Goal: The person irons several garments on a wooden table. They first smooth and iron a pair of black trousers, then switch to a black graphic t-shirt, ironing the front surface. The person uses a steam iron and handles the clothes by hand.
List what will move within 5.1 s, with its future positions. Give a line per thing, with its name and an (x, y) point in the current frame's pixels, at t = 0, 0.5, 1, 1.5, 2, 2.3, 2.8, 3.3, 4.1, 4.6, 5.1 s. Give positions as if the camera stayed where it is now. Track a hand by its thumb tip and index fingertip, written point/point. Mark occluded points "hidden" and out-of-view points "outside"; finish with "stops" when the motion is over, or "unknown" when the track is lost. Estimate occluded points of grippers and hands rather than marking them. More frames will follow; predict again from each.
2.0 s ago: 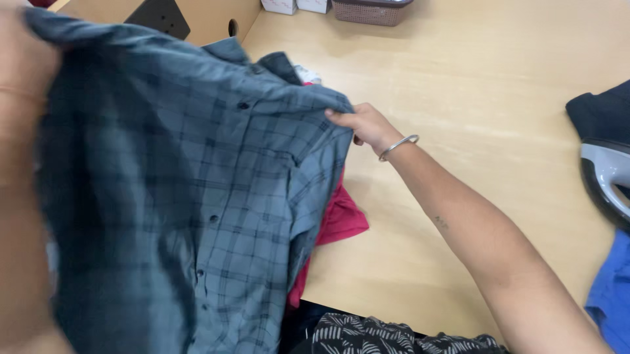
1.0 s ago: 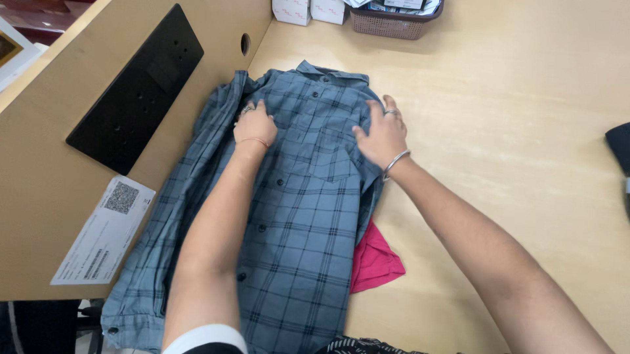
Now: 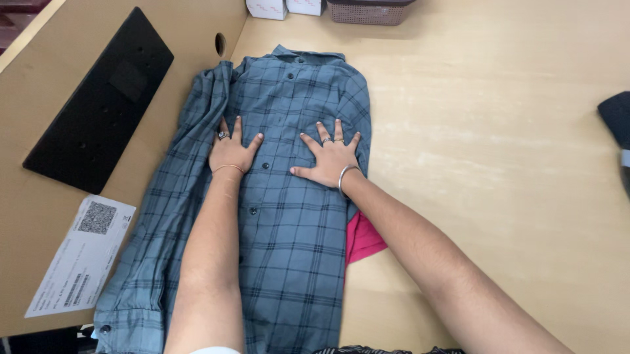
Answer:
blue-grey plaid shirt: (258, 197) (321, 236) stops
black trousers: (617, 116) (617, 116) (617, 116) (617, 116) outside outside hidden hidden (327, 118) (357, 132) (386, 135)
grey and black steam iron: (626, 169) (626, 169) outside outside outside outside outside outside outside stops
left hand: (262, 134)/(237, 114) (374, 133)/(367, 112) (594, 191)/(593, 178) outside outside outside unknown
right hand: (292, 173)/(303, 135) (395, 181)/(394, 151) outside outside outside outside outside outside outside (561, 190)/(548, 182) (614, 216)/(602, 206)

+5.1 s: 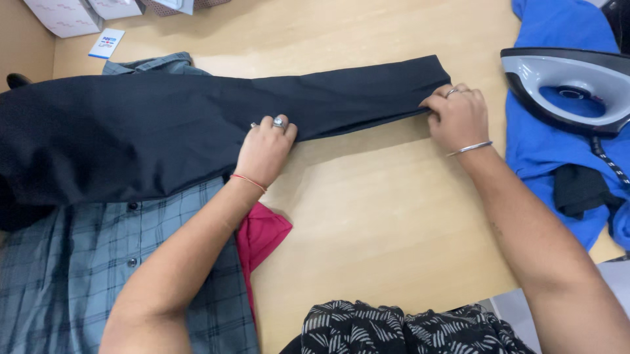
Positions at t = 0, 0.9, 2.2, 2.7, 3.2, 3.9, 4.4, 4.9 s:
black trousers: (202, 123) (225, 128) (211, 140) stops
grey and black steam iron: (571, 90) (571, 90) (527, 63) (337, 142) (331, 130) (368, 118) (393, 116) (388, 100)
left hand: (284, 146)/(291, 131) (345, 130)/(325, 98) (338, 123)/(316, 96) (290, 102)/(280, 83) (307, 105)/(295, 90) (332, 118)/(313, 93) stops
right hand: (435, 116)/(424, 111) (402, 102)/(417, 79) (513, 66)/(542, 61) (314, 117)/(308, 100) (309, 94)/(311, 76) (353, 84)/(356, 69) (377, 81)/(377, 68) (374, 61)/(377, 48)

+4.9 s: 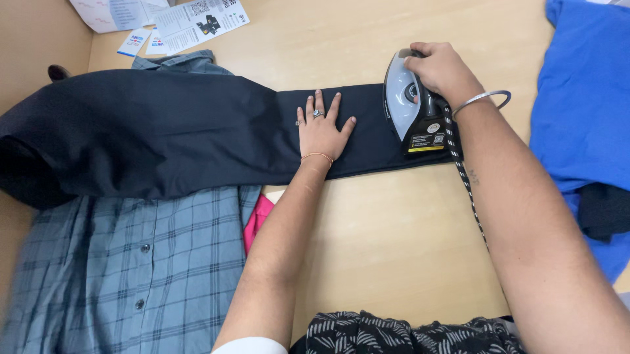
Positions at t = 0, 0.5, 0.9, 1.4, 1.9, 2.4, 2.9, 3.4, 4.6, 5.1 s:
grey and black steam iron: (418, 103) (436, 117) (461, 119) (479, 109) (395, 123) (340, 146) (352, 108) (375, 158) (373, 123) (360, 134)
left hand: (354, 118)/(336, 93) (355, 119)/(338, 91) (357, 122)/(341, 92) (272, 128)/(255, 103) (272, 124)/(259, 104) (270, 109)/(263, 101) (278, 111)/(268, 99) (279, 112)/(267, 99) (289, 118)/(269, 101) (295, 119)/(273, 101)
right hand: (406, 62)/(410, 48) (429, 79)/(437, 61) (449, 83)/(455, 62) (474, 84)/(487, 63) (393, 117)/(381, 90) (301, 144)/(320, 124) (315, 84)/(345, 80) (351, 165)/(368, 141) (343, 79)/(367, 93) (400, 110)/(418, 84)

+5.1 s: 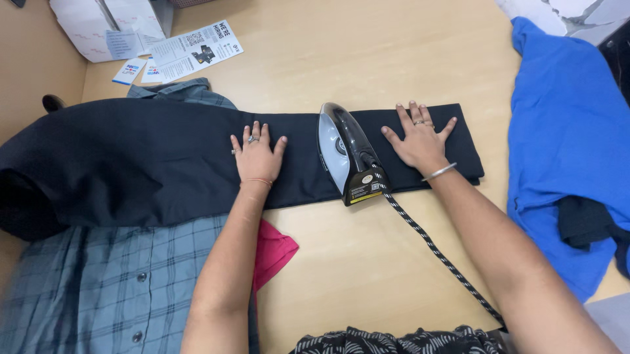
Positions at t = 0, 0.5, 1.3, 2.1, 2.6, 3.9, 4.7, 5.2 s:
black trousers: (231, 162) (271, 154) (306, 148) (306, 148) (306, 148) (293, 160) (272, 158) (281, 153)
grey and black steam iron: (349, 152) (349, 152) (434, 124) (351, 131) (364, 148) (332, 135) (271, 154) (274, 165)
left hand: (288, 139)/(266, 123) (293, 156)/(269, 132) (300, 145)/(279, 122) (291, 143)/(273, 127) (290, 144)/(272, 124) (134, 177)/(146, 218) (73, 161)/(15, 167) (178, 134)/(171, 113)
right hand: (385, 130)/(401, 106) (427, 108)/(443, 81) (423, 106)/(435, 89) (323, 119)/(334, 103) (343, 151)/(340, 127) (312, 130)/(315, 104) (240, 157)/(245, 133) (252, 178)/(244, 155)

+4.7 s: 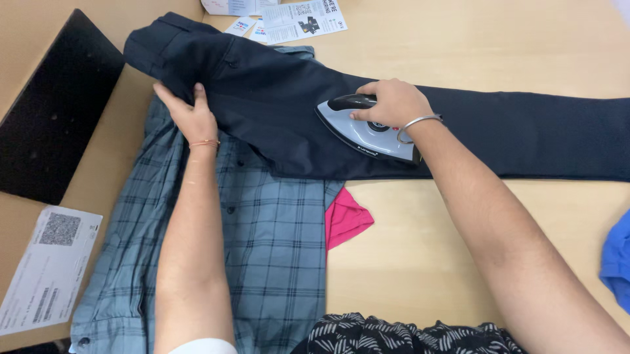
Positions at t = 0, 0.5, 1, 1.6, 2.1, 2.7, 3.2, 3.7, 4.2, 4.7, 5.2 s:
black trousers: (379, 130) (390, 127) (394, 131) (389, 132) (392, 131) (380, 127) stops
grey and black steam iron: (372, 128) (376, 138) (396, 114) (427, 140) (442, 149) (447, 138) (503, 138) (609, 144) (568, 145) (401, 137) (414, 131)
left hand: (200, 90)/(157, 83) (294, 88)/(293, 66) (306, 99)/(295, 75) (305, 99)/(294, 78) (396, 99)/(383, 80) (401, 118)/(390, 94) (394, 110)/(378, 90) (395, 111)/(377, 89) (393, 116)/(374, 93) (368, 89)/(359, 73) (388, 101)/(377, 87)
right hand: (352, 121)/(359, 100) (363, 142)/(356, 120) (381, 98)/(391, 86) (410, 138)/(407, 116) (423, 129)/(438, 115) (432, 113)/(451, 104) (492, 107)/(513, 102) (607, 110)/outside (550, 123)/(568, 110) (380, 115)/(394, 107) (399, 103)/(417, 95)

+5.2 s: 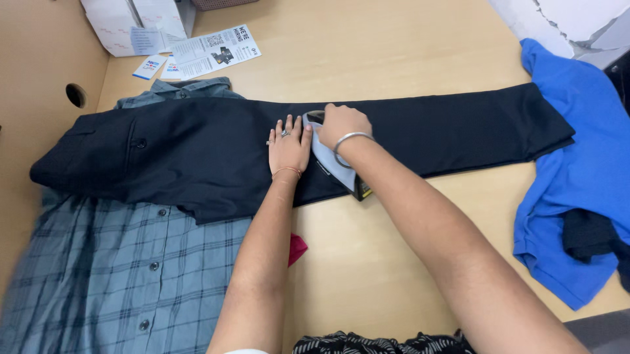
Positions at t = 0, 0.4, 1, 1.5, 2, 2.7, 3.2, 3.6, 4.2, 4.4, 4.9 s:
black trousers: (298, 154) (298, 154) (298, 154) (298, 154) (298, 154) (298, 154) (298, 154) (298, 154) (280, 154) (275, 154) (265, 150)
grey and black steam iron: (337, 152) (378, 166) (354, 130) (365, 142) (443, 144) (501, 136) (418, 141) (336, 147) (214, 155) (210, 156) (209, 157)
left hand: (309, 126)/(297, 114) (315, 135)/(301, 115) (314, 135)/(301, 115) (312, 133)/(298, 113) (310, 133)/(297, 114) (306, 138)/(294, 117) (195, 159)/(175, 133) (191, 163)/(180, 143) (53, 162)/(86, 164) (19, 170)/(90, 148) (66, 121)/(76, 107)
right hand: (316, 129)/(332, 119) (357, 145)/(372, 133) (340, 106)/(351, 99) (351, 120)/(366, 110) (429, 117)/(448, 110) (500, 113)/(522, 109) unknown

